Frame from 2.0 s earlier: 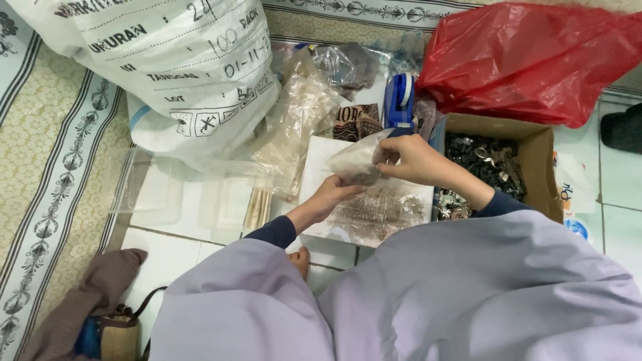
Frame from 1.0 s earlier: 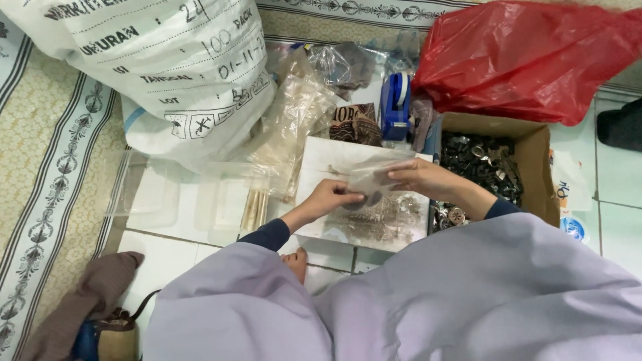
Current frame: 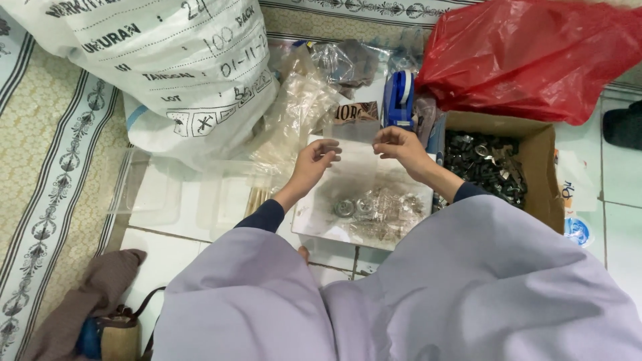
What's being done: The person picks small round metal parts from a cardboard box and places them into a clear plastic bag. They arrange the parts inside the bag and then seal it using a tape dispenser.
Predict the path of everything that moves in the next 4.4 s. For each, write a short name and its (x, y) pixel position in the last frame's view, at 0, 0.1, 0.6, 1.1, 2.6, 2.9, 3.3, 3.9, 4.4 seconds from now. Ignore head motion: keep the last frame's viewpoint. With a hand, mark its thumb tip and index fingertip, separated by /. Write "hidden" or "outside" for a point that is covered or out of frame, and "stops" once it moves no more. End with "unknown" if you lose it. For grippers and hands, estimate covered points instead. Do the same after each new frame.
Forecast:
clear plastic bag with round metal parts: (354, 175) (353, 178) (355, 184) (355, 185) (355, 188) (355, 191) stops
left hand: (334, 154)/(338, 142) (333, 154)/(335, 143) (324, 154)/(336, 150) (342, 166)/(339, 149) (335, 165)/(333, 148) (334, 167)/(335, 161) (332, 171)/(339, 165) (338, 175)/(339, 170) (339, 182)/(341, 175)
right hand: (373, 149)/(374, 138) (373, 148)/(375, 140) (382, 150)/(372, 149) (372, 157)/(371, 134) (373, 166)/(369, 155) (378, 164)/(373, 160) (377, 173)/(373, 168) (379, 172)/(373, 166) (375, 176)/(372, 170)

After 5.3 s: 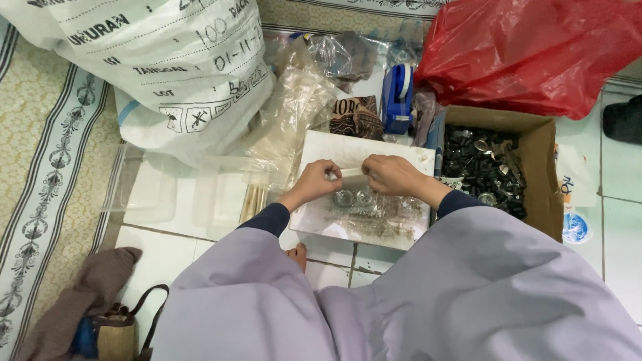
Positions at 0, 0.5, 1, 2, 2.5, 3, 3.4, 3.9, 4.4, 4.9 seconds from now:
clear plastic bag with round metal parts: (353, 191) (352, 190) (351, 189) (354, 183) (361, 167) (357, 164) (359, 168) (371, 180) (372, 187) (372, 185)
left hand: (342, 183)/(339, 178) (335, 179)/(337, 175) (337, 181)/(338, 172) (349, 186)/(345, 178) (355, 158)/(360, 152) (349, 155)/(352, 155) (350, 157)/(351, 157) (368, 168)/(366, 169) (368, 176)/(368, 178) (369, 174)/(368, 177)
right hand: (372, 179)/(367, 173) (371, 180)/(365, 175) (369, 178)/(363, 169) (359, 179)/(358, 176) (369, 152)/(367, 148) (364, 151)/(360, 145) (363, 153)/(361, 148) (415, 110)/(418, 109) (405, 114)/(407, 115) (405, 113)/(405, 116)

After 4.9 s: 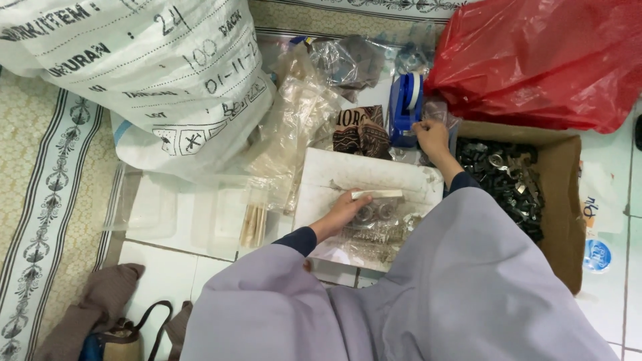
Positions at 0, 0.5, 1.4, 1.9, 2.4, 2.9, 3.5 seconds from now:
clear plastic bag with round metal parts: (377, 208) (376, 205) (376, 208) (375, 209) (375, 209) (375, 209) (354, 189)
left hand: (373, 196)/(373, 198) (371, 195)/(369, 193) (370, 197)/(370, 197) (370, 197)/(370, 201) (369, 198)/(369, 199) (370, 199)/(371, 197) (354, 173)/(359, 176)
right hand: (415, 123)/(415, 126) (413, 131)/(419, 133) (408, 143)/(415, 144) (407, 141)/(411, 144) (408, 147)/(416, 150) (401, 149)/(405, 148) (368, 176)/(365, 174)

